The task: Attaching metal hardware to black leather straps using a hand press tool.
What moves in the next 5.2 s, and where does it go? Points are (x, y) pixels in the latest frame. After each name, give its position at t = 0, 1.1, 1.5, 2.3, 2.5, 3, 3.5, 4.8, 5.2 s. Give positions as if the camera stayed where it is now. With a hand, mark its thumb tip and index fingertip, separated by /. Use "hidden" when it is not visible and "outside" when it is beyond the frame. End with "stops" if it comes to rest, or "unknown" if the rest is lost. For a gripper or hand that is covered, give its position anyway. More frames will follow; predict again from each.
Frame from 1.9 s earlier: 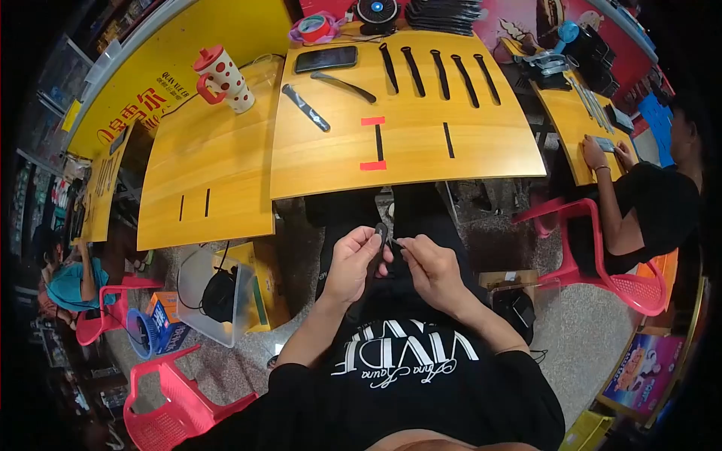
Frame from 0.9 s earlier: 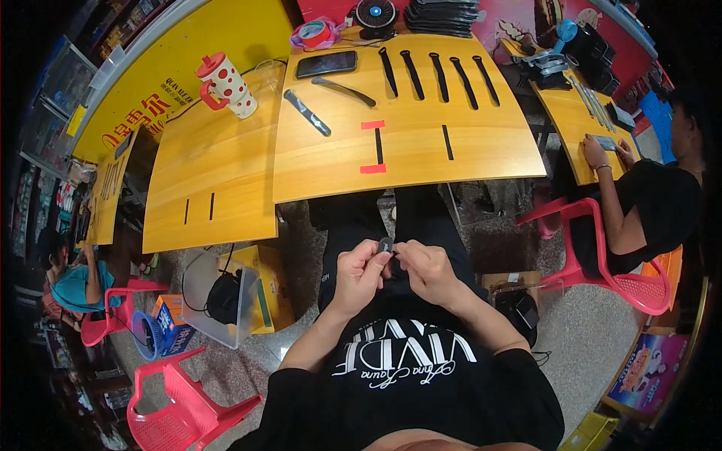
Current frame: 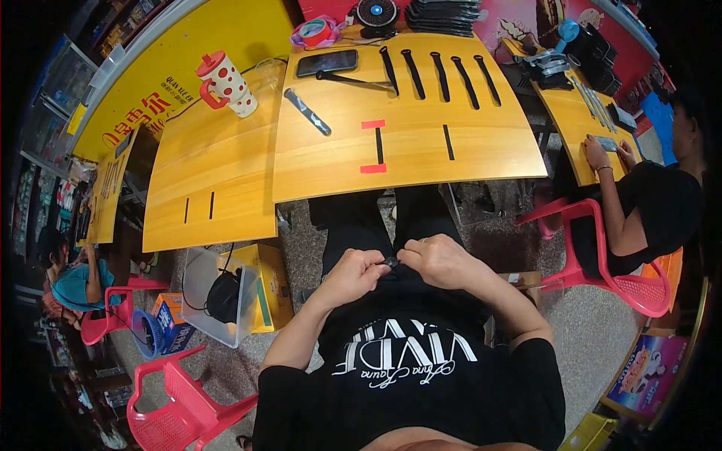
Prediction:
thin metal pick tool: (398, 260) (408, 239) (414, 254) (407, 259) (405, 263) (406, 261) (405, 260) (409, 244) (403, 249)
black strap with white logo: (390, 263) (299, 118) (324, 107) (301, 109) (310, 108) (310, 108) (314, 112) (398, 239) (397, 250)
black strap with end loop: (354, 82) (354, 82) (352, 80) (341, 82) (340, 80) (335, 78) stops
left hand: (385, 268)/(377, 277) (343, 99)/(350, 93) (362, 96)/(364, 93) (337, 95)/(344, 90) (347, 94)/(354, 88) (345, 94)/(348, 90) (347, 98)/(354, 88) (396, 244)/(403, 246) (395, 252)/(395, 250)
right hand: (414, 267)/(415, 261) (418, 245)/(418, 243) (420, 259)/(420, 257) (412, 264)/(411, 261) (411, 268)/(410, 265) (411, 267)/(411, 265) (411, 265)/(410, 264) (419, 252)/(416, 246) (408, 255)/(417, 251)

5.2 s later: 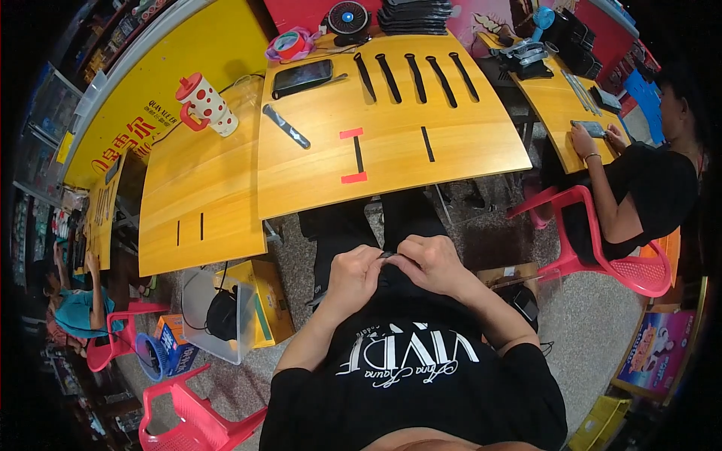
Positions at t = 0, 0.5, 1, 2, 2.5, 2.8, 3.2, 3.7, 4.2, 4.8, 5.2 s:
thin metal pick tool: (390, 256) hidden hidden hidden hidden hidden hidden hidden hidden hidden (335, 182)
black strap with white logo: (385, 257) (385, 259) (387, 257) (403, 276) (410, 290) (410, 295) (414, 293) (399, 297) (488, 329) (305, 204) (282, 174)
black strap with end loop: hidden hidden hidden hidden hidden hidden hidden hidden hidden (234, 314) (238, 283)
left hand: (383, 259)/(382, 257) (380, 262)/(382, 259) (384, 261)/(386, 250) (407, 274)/(408, 252) (407, 275)/(385, 276) (399, 270)/(395, 266) (406, 274)/(404, 268) (392, 274)/(385, 271) (182, 288)/(180, 292) (187, 279)/(190, 273) (265, 217)/(257, 213)
right hand: (396, 261)/(405, 256) (393, 264)/(404, 263) (393, 261)/(403, 261) (403, 262)/(410, 262) (405, 266)/(414, 273) (410, 270)/(415, 255) (408, 277)/(411, 265) (405, 278)/(417, 274) (507, 329)/(517, 313) (373, 189)/(381, 199) (317, 175)/(320, 172)

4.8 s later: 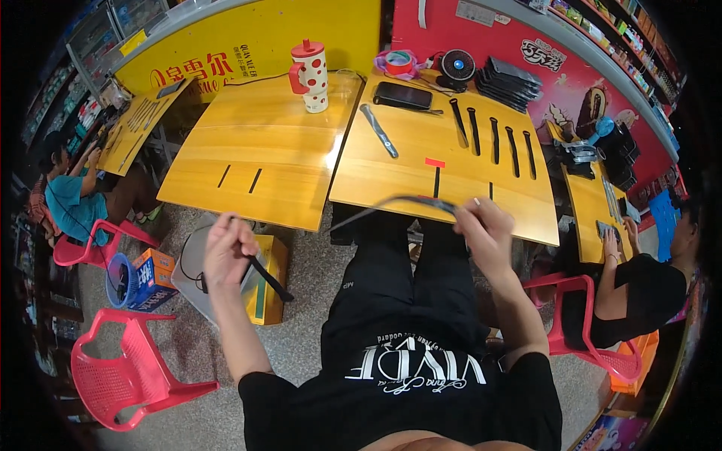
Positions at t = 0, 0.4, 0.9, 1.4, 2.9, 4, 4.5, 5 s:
thin metal pick tool: hidden (405, 197) hidden hidden (452, 249) (450, 255) (450, 254) (445, 251)
black strap with white logo: (406, 201) (365, 171) (356, 167) (358, 148) (376, 142) stops
black strap with white logo: hidden hidden hidden hidden (446, 239) (440, 245) (443, 248) (434, 250)
black strap with end loop: (266, 276) (279, 248) (305, 199) (317, 180) (445, 241) (439, 246) (443, 248) (434, 250)
black strap with white logo: (379, 131) (379, 131) (379, 131) (383, 119) (394, 121) stops
left hand: (233, 221)/(238, 217) (335, 200)/(328, 192) (375, 185)/(361, 177) (382, 162)/(362, 156) (444, 235)/(451, 243) (441, 245)/(443, 251) (444, 250)/(447, 255) (435, 253)/(437, 259)
right hand: (459, 212)/(461, 222) (391, 185)/(394, 183) (397, 178)/(399, 176) (392, 155)/(392, 151) (457, 263)/(455, 253) (454, 276)/(456, 262) (450, 271)/(454, 253) (452, 268)/(453, 248)

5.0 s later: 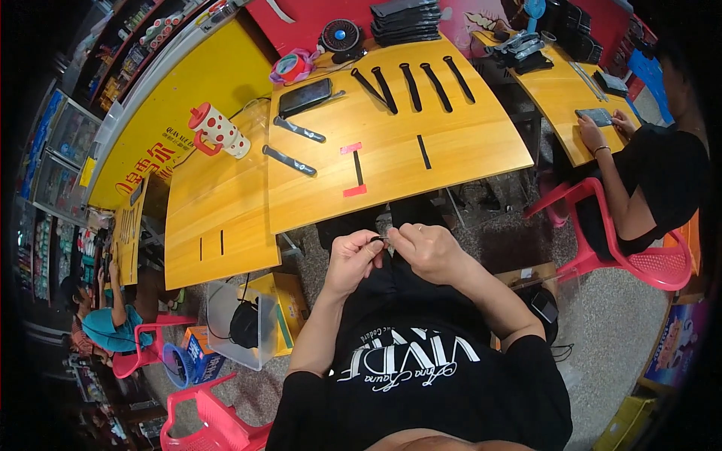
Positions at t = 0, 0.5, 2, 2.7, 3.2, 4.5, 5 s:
thin metal pick tool: (386, 238) (389, 244) (386, 242) (398, 228) (398, 229) (400, 253) (406, 239)
black strap with white logo: (378, 240) (382, 244) (379, 244) (384, 251) (386, 255) stops
black strap with end loop: (378, 240) (382, 244) (379, 244) (384, 251) (386, 255) stops
left hand: (380, 243)/(386, 247) (383, 244)/(386, 251) (375, 243)/(381, 244) (377, 241)/(385, 257) (382, 248)/(384, 262) (384, 261)/(384, 259) (385, 260)/(388, 261)
right hand: (403, 251)/(393, 232) (401, 263)/(400, 242) (401, 260)/(392, 242) (394, 247)/(397, 240) (392, 252)/(397, 244) (393, 262)/(403, 265) (395, 261)/(409, 255)

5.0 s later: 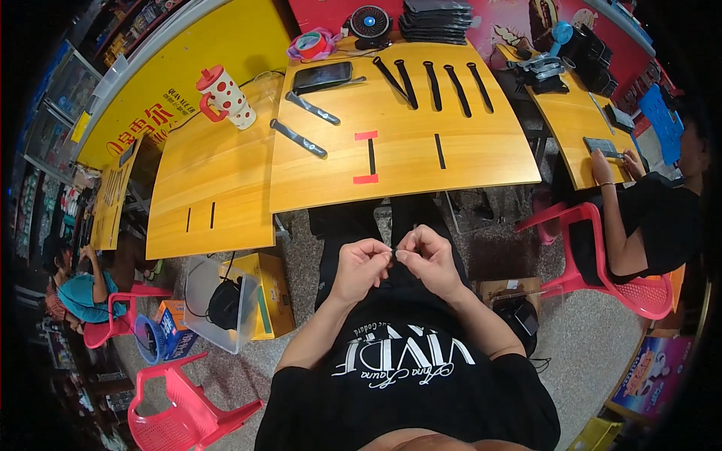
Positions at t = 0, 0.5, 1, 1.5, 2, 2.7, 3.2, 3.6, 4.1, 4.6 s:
thin metal pick tool: (413, 235) (424, 224) (404, 238) (401, 245) (398, 247) (401, 249) (401, 269) (397, 275) (409, 247) (414, 263)
black strap with white logo: (393, 251) (401, 248) (394, 239) (393, 245) (391, 248) (395, 252) (394, 278) (394, 281) (391, 257) (409, 268)
black strap with end loop: (393, 251) (401, 249) (393, 239) (393, 245) (391, 248) (395, 252) (394, 279) (394, 281) (391, 257) (409, 268)
left hand: (388, 253)/(391, 255) (402, 254)/(401, 242) (389, 244)/(397, 240) (389, 249)/(396, 247) (391, 253)/(396, 254) (389, 253)/(397, 244) (398, 265)/(397, 272) (395, 274)/(392, 284) (380, 246)/(385, 253) (405, 259)/(407, 266)
right hand: (399, 255)/(414, 251) (407, 243)/(412, 240) (413, 243)/(413, 240) (416, 254)/(411, 244) (417, 262)/(413, 246) (401, 256)/(416, 253) (415, 274)/(418, 267) (413, 283)/(420, 278) (398, 267)/(411, 263) (411, 270)/(420, 280)

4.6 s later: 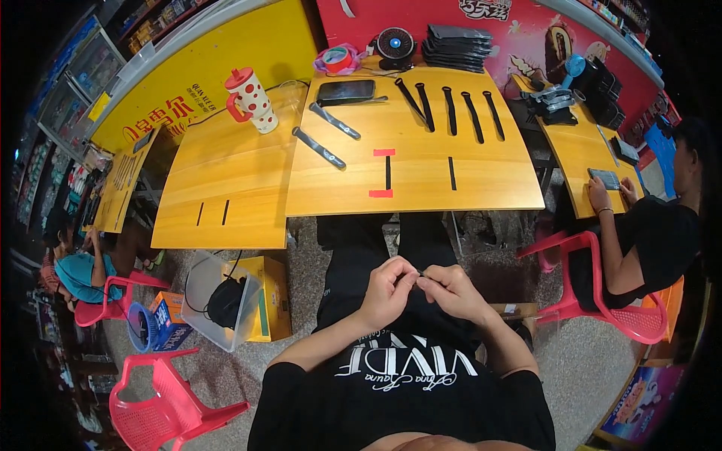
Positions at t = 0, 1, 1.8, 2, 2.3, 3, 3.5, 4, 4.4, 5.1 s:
thin metal pick tool: (421, 275) (426, 277) hidden hidden hidden hidden (456, 208) hidden hidden (254, 208)
black strap with white logo: (415, 280) (409, 276) (200, 219) (184, 207) (232, 168) (257, 190) stops
black strap with end loop: (415, 280) (415, 279) (534, 273) (509, 278) (464, 278) (406, 300) (372, 251) (336, 238) (254, 212) (368, 232)
left hand: (413, 271)/(413, 278) (417, 278)/(413, 278) (173, 230)/(178, 234) (162, 204)/(168, 205) (196, 186)/(200, 188) (373, 272)/(375, 250) (377, 268)/(381, 267) (348, 244)/(350, 239) (255, 214)/(253, 218) (353, 236)/(358, 223)
right hand: (418, 282)/(425, 292) (419, 285)/(424, 291) (557, 288)/(555, 294) (517, 281)/(518, 288) (476, 275)/(476, 287) (421, 306)/(425, 310) (459, 220)/(453, 210) (357, 255)/(342, 229) (367, 271)/(361, 257) (393, 233)/(387, 223)

